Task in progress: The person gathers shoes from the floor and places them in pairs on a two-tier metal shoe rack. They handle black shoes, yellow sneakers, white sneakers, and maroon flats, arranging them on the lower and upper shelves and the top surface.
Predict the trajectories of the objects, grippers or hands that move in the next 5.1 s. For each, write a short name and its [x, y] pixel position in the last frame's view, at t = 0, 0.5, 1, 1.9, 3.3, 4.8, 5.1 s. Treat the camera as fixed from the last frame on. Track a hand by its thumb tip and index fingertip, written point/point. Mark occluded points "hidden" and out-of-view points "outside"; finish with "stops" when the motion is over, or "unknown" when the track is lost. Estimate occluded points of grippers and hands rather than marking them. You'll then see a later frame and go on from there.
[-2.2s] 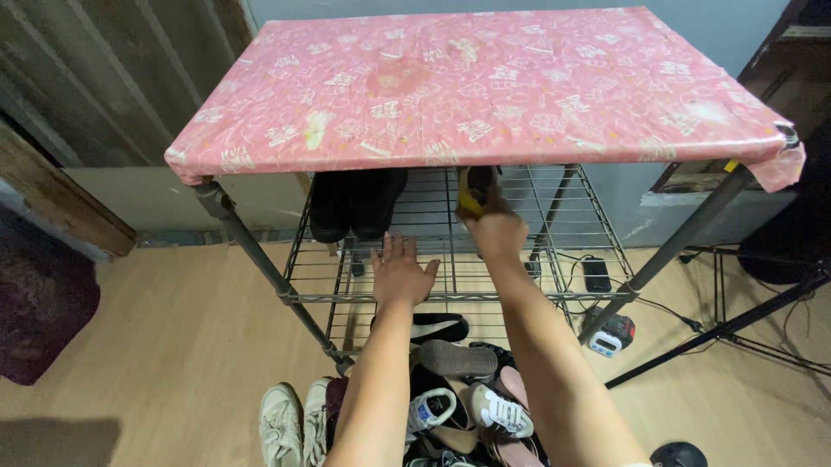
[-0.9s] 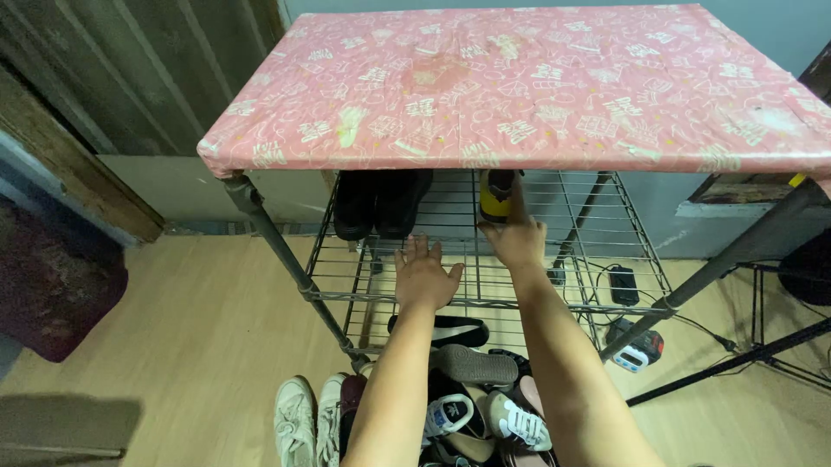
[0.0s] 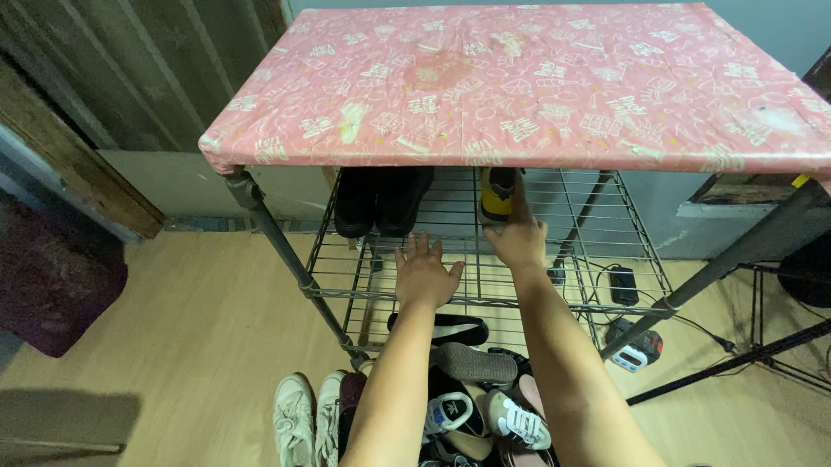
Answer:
left hand: [462, 262]/[439, 245] [463, 261]/[440, 244] [465, 258]/[442, 243] [461, 289]/[447, 269] [448, 363]/[445, 304] outside outside
right hand: [482, 228]/[511, 207] [478, 227]/[515, 218] [474, 265]/[501, 248] [479, 278]/[493, 262] [477, 373]/[489, 306] outside outside

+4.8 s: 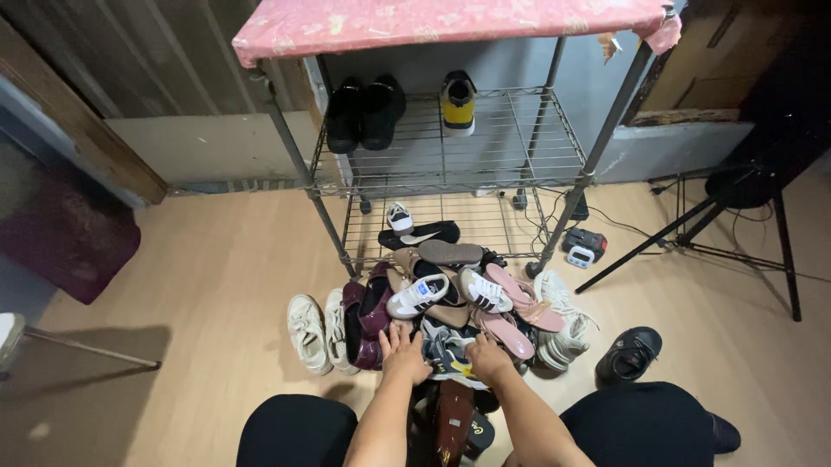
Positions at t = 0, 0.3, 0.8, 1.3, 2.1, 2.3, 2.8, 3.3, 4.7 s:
navy and grey sneaker with yellow heel: [449, 353] [451, 352] [419, 248] [425, 241] [422, 243] [426, 245] [426, 240] [436, 243] [447, 245]
left hand: [432, 367]/[418, 332] [438, 335]/[415, 331] [442, 265]/[381, 245] [439, 275]/[391, 231] [437, 275]/[395, 230] [439, 269]/[401, 229] [430, 271]/[412, 232] [420, 272]/[420, 235] [424, 266]/[432, 249]
right hand: [470, 372]/[471, 355] [455, 353]/[461, 343] [446, 282]/[455, 277] [454, 263]/[454, 254] [445, 259]/[440, 254] [452, 250]/[444, 242] [446, 260]/[447, 245] [447, 252]/[446, 242] [480, 234]/[473, 238]

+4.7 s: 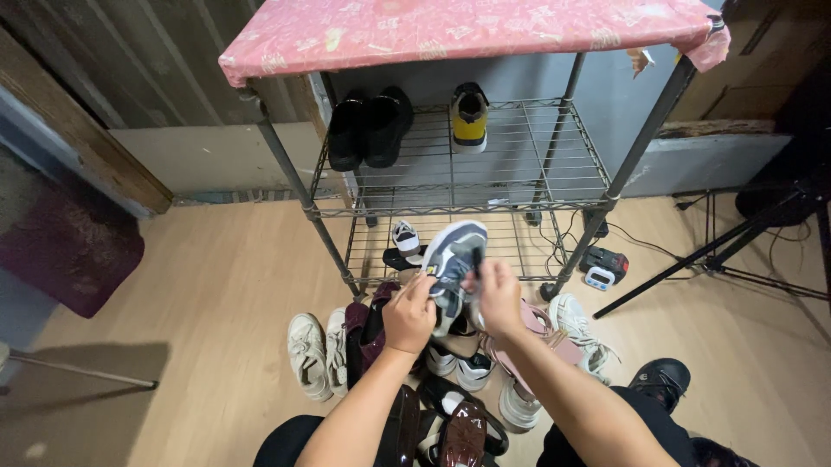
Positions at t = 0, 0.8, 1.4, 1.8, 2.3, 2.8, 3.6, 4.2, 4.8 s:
navy and grey sneaker with yellow heel: [452, 270] [450, 271] [444, 271] [447, 284] [446, 280] [446, 283] [437, 285] [454, 281] [443, 270]
right hand: [487, 263]/[479, 267] [454, 280]/[448, 270] [455, 294]/[457, 254] [469, 284]/[463, 268] [461, 285]/[460, 280] [455, 284]/[455, 268] [461, 288]/[458, 271] [459, 290]/[465, 281] [458, 289]/[460, 276]

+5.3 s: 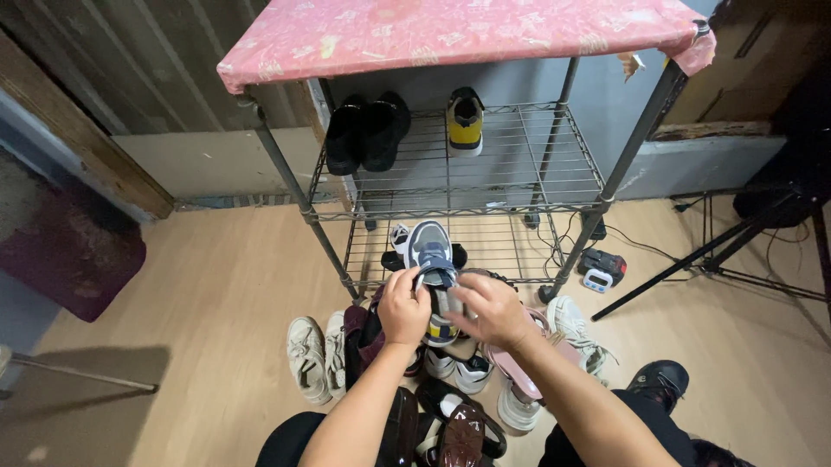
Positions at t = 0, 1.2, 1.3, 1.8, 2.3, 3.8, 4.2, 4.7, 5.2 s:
navy and grey sneaker with yellow heel: [465, 121] [465, 121] [465, 121] [465, 121] [460, 128] [454, 138] [461, 124] stops
navy and grey sneaker with yellow heel: [434, 276] [418, 144] [418, 139] [421, 130] [424, 132] [421, 137] [424, 124] stops
left hand: [419, 287]/[418, 270] [410, 185]/[402, 168] [414, 186]/[405, 164] [424, 177]/[412, 170] [439, 161]/[416, 175] [431, 165]/[415, 180] [425, 174]/[417, 184] [431, 187]/[412, 182] [419, 234]/[426, 198]
right hand: [443, 314]/[450, 294] [438, 184]/[433, 169] [431, 175]/[429, 161] [420, 151]/[444, 163] [452, 138]/[473, 113] [444, 153]/[466, 122] [443, 150]/[487, 113] [457, 193]/[474, 181] [479, 243]/[481, 201]

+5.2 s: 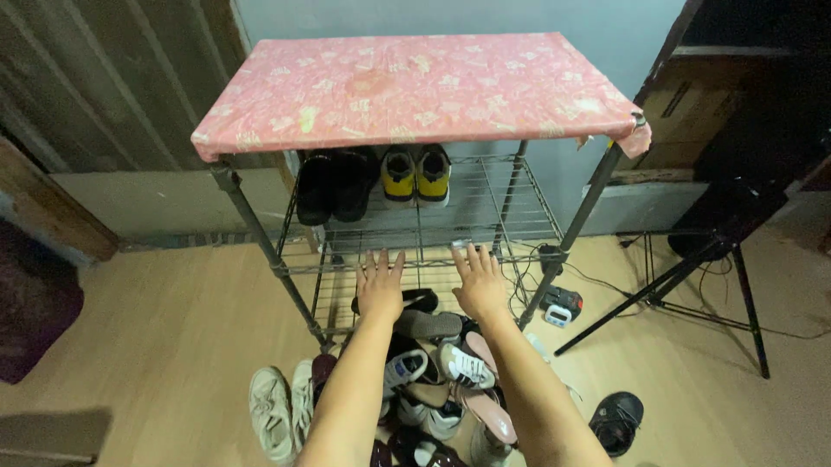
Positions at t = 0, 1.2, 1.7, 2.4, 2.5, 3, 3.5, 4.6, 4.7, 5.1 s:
off-white lace-up sneaker: hidden [545, 386] [545, 386] [545, 386] [545, 386] [545, 386] [543, 384] [555, 398] [565, 413] [584, 430]
left hand: [396, 288]/[403, 252] [376, 365]/[372, 370] [411, 394]/[412, 373] [492, 408]/[497, 388] [497, 415]/[503, 391] [510, 435]/[515, 403] [500, 431]/[502, 408] [483, 437]/[483, 407] [486, 438]/[487, 407] [491, 436]/[490, 404]
right hand: [454, 293]/[455, 253] [475, 358]/[468, 339] [515, 370]/[512, 367] [584, 408]/[577, 397] [577, 412]/[573, 400] [554, 428]/[555, 410] [542, 429]/[544, 418] [548, 427]/[552, 426] [561, 412]/[563, 415] [584, 384]/[585, 393]

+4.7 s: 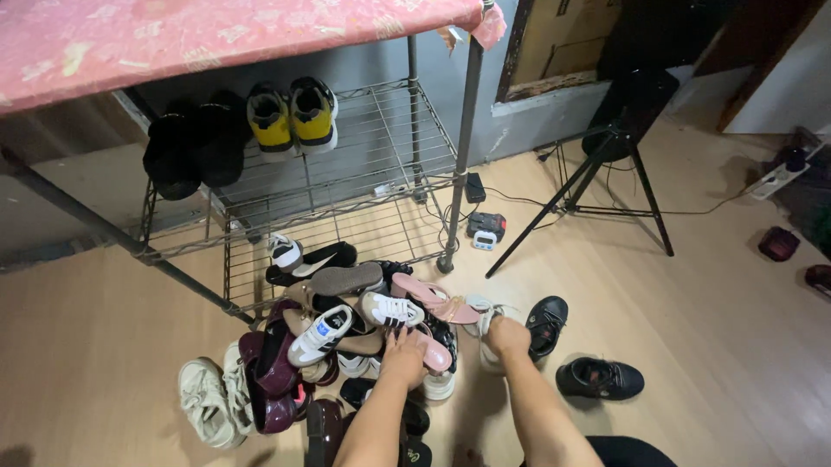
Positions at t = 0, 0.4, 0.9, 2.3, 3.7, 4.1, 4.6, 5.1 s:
off-white lace-up sneaker: [493, 330] [504, 341] [394, 313] [403, 137] [400, 103] stops
left hand: [427, 370]/[425, 342] [427, 368]/[425, 338] [379, 296]/[396, 300] [356, 196]/[351, 194] [349, 183]/[333, 185] stops
right hand: [494, 329]/[497, 331] [505, 299]/[509, 307] [419, 305]/[442, 322] [397, 182]/[446, 151] [399, 137]/[435, 100] [402, 139]/[437, 95] [403, 137]/[438, 98] [399, 141]/[444, 102]

